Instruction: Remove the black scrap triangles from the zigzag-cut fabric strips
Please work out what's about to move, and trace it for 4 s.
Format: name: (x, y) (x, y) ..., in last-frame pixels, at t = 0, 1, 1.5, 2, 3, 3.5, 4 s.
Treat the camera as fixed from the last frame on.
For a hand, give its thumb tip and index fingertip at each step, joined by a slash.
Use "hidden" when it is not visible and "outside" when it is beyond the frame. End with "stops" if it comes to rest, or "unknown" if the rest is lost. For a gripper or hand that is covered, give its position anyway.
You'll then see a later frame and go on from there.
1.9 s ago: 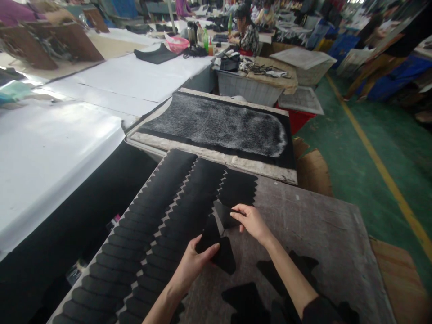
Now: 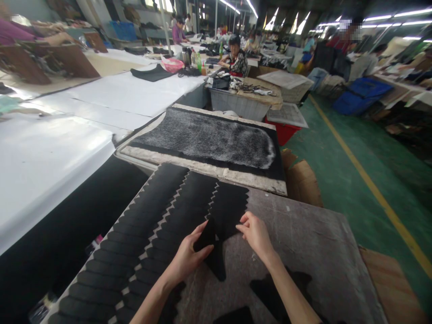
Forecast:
stack of black fabric pieces: (211, 250) (207, 238) (210, 241) (213, 244) (205, 239) hidden hidden

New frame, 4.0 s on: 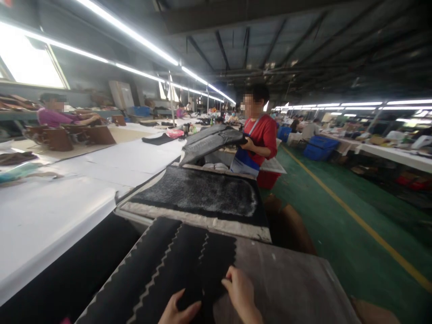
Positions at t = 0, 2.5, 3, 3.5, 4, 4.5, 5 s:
stack of black fabric pieces: hidden hidden hidden outside outside outside (183, 317)
right hand: (228, 278)/(226, 278) (255, 281)/(256, 267) unknown

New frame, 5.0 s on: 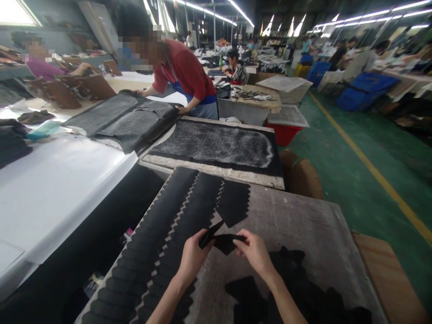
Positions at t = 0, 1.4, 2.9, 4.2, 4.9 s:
stack of black fabric pieces: (210, 235) (219, 232) (212, 226) (201, 247) (203, 240)
black triangular fabric piece: (227, 243) (233, 224) (232, 229) (227, 224) hidden
black triangular fabric piece: hidden hidden hidden (220, 250) (222, 229)
left hand: (214, 239)/(213, 238) (209, 240)/(224, 220) (220, 227)/(221, 221) (215, 245)/(211, 250) (213, 234)/(211, 237)
right hand: (235, 240)/(236, 242) (237, 221)/(238, 222) (248, 222)/(247, 226) (227, 250)/(229, 254) (228, 227)/(231, 231)

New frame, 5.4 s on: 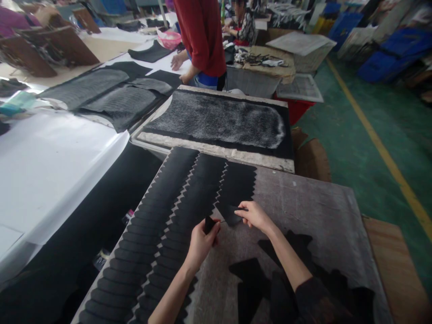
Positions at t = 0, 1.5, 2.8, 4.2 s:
stack of black fabric pieces: (210, 225) (217, 245) (230, 222) (235, 221)
left hand: (220, 222)/(219, 222) (235, 242)/(236, 245) (218, 222)/(214, 217) (221, 232)/(231, 219)
right hand: (236, 211)/(239, 214) (224, 233)/(227, 226) (240, 217)/(240, 219) (245, 216)/(247, 222)

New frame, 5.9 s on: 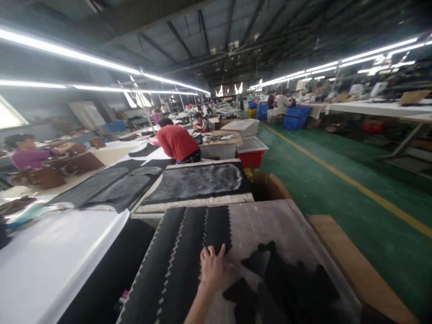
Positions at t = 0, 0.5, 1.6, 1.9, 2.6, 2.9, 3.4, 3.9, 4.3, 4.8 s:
bunch of black fabric pieces: hidden (248, 313) (256, 314) outside outside outside (200, 322) (196, 319) (206, 301) (206, 293)
black triangular fabric piece: hidden hidden (276, 286) (274, 283) (247, 287) (236, 285) (226, 270) (208, 272) (212, 255) (210, 253)
left hand: (228, 261)/(222, 243) (240, 289)/(236, 279) (247, 317)/(246, 308) (263, 313)/(255, 291) (249, 311)/(249, 305) (232, 309)/(232, 304) (201, 307)/(201, 303) (200, 312)/(200, 310) (210, 295)/(210, 297) (210, 287)/(209, 288)

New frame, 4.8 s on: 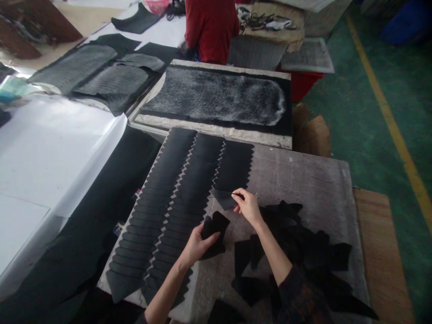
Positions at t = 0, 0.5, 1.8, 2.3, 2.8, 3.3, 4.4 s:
bunch of black fabric pieces: (214, 234) (214, 220) (213, 211) (210, 220) (212, 238) (208, 220) (211, 218)
black triangular fabric piece: hidden hidden hidden hidden (228, 221) (226, 204) (227, 204)
left hand: (220, 233)/(218, 229) (220, 221)/(217, 218) (219, 209)/(217, 206) (215, 214)/(214, 208) (217, 223)/(217, 216) (215, 211)/(213, 204) (218, 210)/(216, 199)
right hand: (233, 195)/(232, 196) (235, 195)/(233, 196) (243, 196)/(247, 194) (229, 218)/(214, 206) (231, 220)/(227, 219) (235, 202)/(234, 203) (236, 201)/(235, 202)

